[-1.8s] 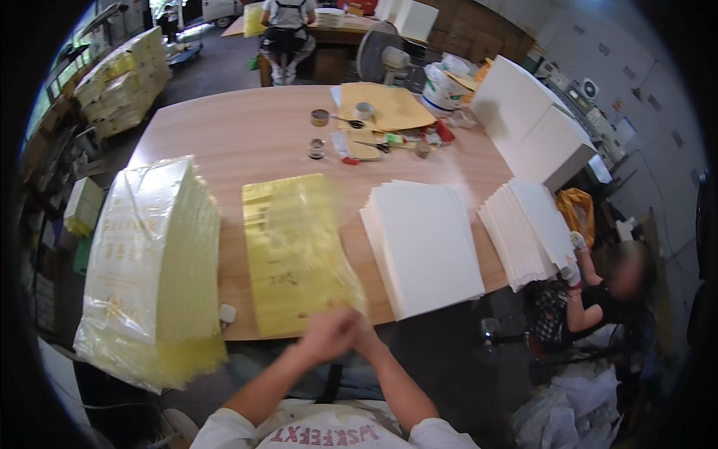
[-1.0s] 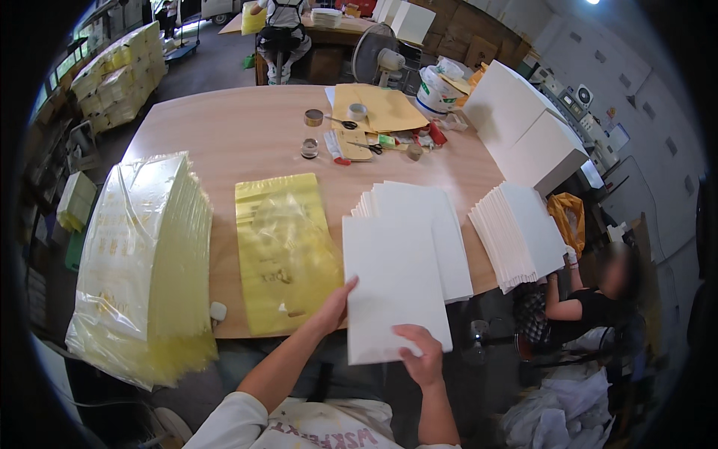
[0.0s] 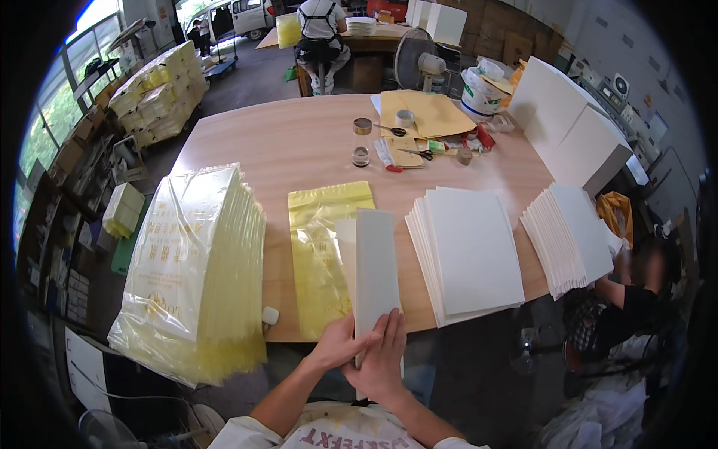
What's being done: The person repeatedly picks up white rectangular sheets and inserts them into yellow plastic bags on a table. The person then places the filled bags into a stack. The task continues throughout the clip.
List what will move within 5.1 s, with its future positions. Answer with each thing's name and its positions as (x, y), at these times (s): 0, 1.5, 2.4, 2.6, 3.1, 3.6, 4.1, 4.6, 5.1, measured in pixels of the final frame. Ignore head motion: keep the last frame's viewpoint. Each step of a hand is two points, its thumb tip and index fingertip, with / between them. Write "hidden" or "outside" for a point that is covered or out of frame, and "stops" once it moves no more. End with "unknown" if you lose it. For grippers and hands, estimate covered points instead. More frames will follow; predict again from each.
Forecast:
yellow plastic bag: (330, 264) (351, 328) (347, 328) (236, 288) (187, 242) (179, 251) stops
white rectangular sheet: (375, 286) (353, 337) (347, 328) (256, 268) (189, 239) (180, 249) stops
yellow plastic bag: hidden (328, 254) (328, 254) (328, 254) (328, 254) (328, 254) (340, 257) (343, 264) (386, 324)
left hand: (375, 331)/(371, 315) (376, 383)/(365, 383) (307, 374)/(316, 371) (138, 391)/(133, 387) (210, 323)/(196, 305) (354, 324)/(350, 317) (347, 296)/(346, 299) (400, 339)/(395, 341) (448, 437)/(451, 431)
right hand: (346, 358)/(387, 315) (395, 370)/(399, 355) (391, 361)/(380, 358) (296, 300)/(288, 296) (226, 293)/(223, 287) (387, 362)/(384, 362) (348, 308)/(348, 310) (361, 323)/(362, 316) (350, 299)/(346, 286)

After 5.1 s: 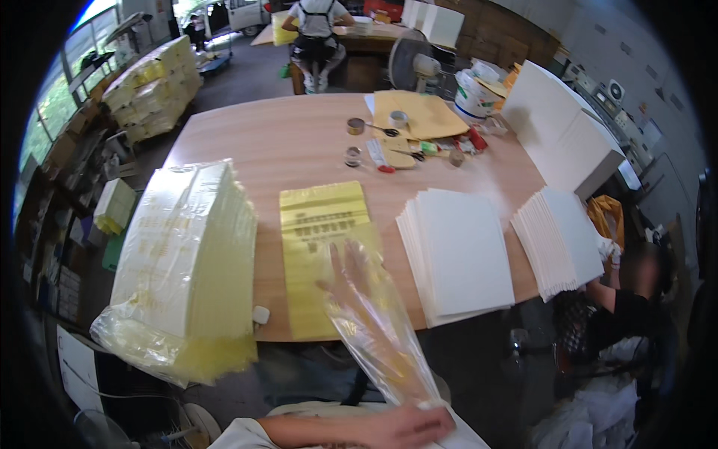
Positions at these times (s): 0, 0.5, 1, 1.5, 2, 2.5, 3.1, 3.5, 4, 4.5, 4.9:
yellow plastic bag: (376, 326) (331, 259) (324, 261) (324, 261) (308, 254) (320, 286) (320, 312) (339, 322) (325, 312) (161, 243) (166, 250)
white rectangular sheet: (464, 249) (464, 249) (427, 298) (367, 294) (399, 317) (332, 314) (322, 334) (339, 329) (325, 311) (164, 239) (167, 248)
left hand: (440, 435)/(442, 429) (381, 328)/(374, 328) (389, 299)/(397, 306) (366, 320)/(349, 314) (280, 269)/(313, 277) (343, 368)/(350, 365) (346, 362)/(346, 354) (308, 397)/(302, 370) (297, 361)/(299, 363) (190, 334)/(178, 311) (208, 329)/(204, 311)
right hand: (338, 299)/(335, 287) (434, 315)/(446, 302) (439, 345)/(443, 340) (338, 353)/(360, 323) (410, 347)/(398, 329) (344, 333)/(332, 328) (373, 349)/(368, 341) (390, 391)/(384, 381) (365, 336)/(351, 333) (178, 289)/(180, 297) (336, 355)/(336, 354)

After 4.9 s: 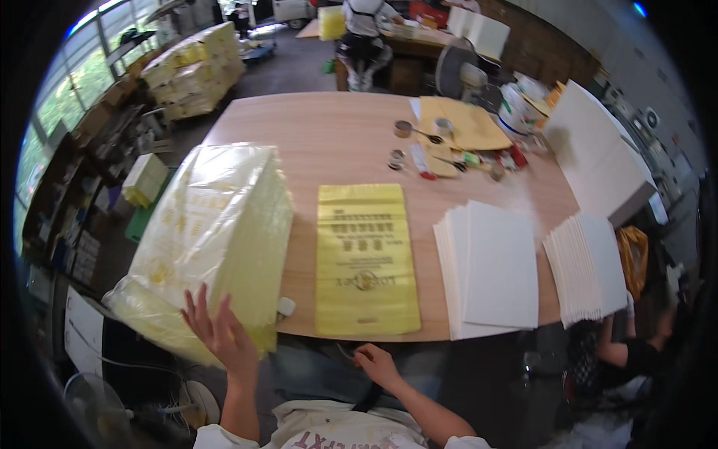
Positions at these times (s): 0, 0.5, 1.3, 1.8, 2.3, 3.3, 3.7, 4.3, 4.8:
yellow plastic bag: (366, 258) (366, 258) (386, 301) (376, 262) (386, 262) (352, 255) (362, 253) (359, 284) (363, 276)
white rectangular sheet: (500, 264) (500, 264) (500, 264) (500, 264) (509, 269) (386, 308) (410, 347) (355, 322) (361, 325)
left hand: (235, 312)/(234, 293) (370, 311)/(365, 308) (417, 392)/(423, 386) (386, 326)/(388, 320) (423, 338)/(416, 337) (376, 313)/(377, 312) (305, 245)/(339, 252) (370, 358)/(363, 361) (331, 337)/(338, 322)
right hand: (357, 355)/(357, 353) (371, 358)/(371, 357) (369, 313)/(376, 303) (379, 335)/(378, 325) (479, 314)/(482, 316) (383, 349)/(417, 323) (425, 386)/(415, 358) (371, 359)/(366, 348) (402, 346)/(400, 333)

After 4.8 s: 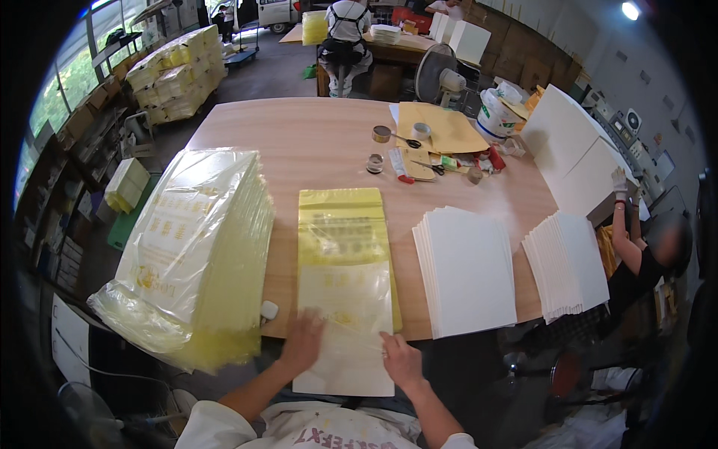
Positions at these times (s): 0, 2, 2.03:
yellow plastic bag: (344, 281) (179, 231) (179, 231)
white rectangular sheet: (344, 328) (181, 229) (181, 229)
left hand: (315, 341)/(321, 326) (357, 324)/(351, 318) (356, 323)/(349, 318)
right hand: (386, 347)/(382, 335) (367, 368)/(364, 367) (365, 367)/(362, 366)

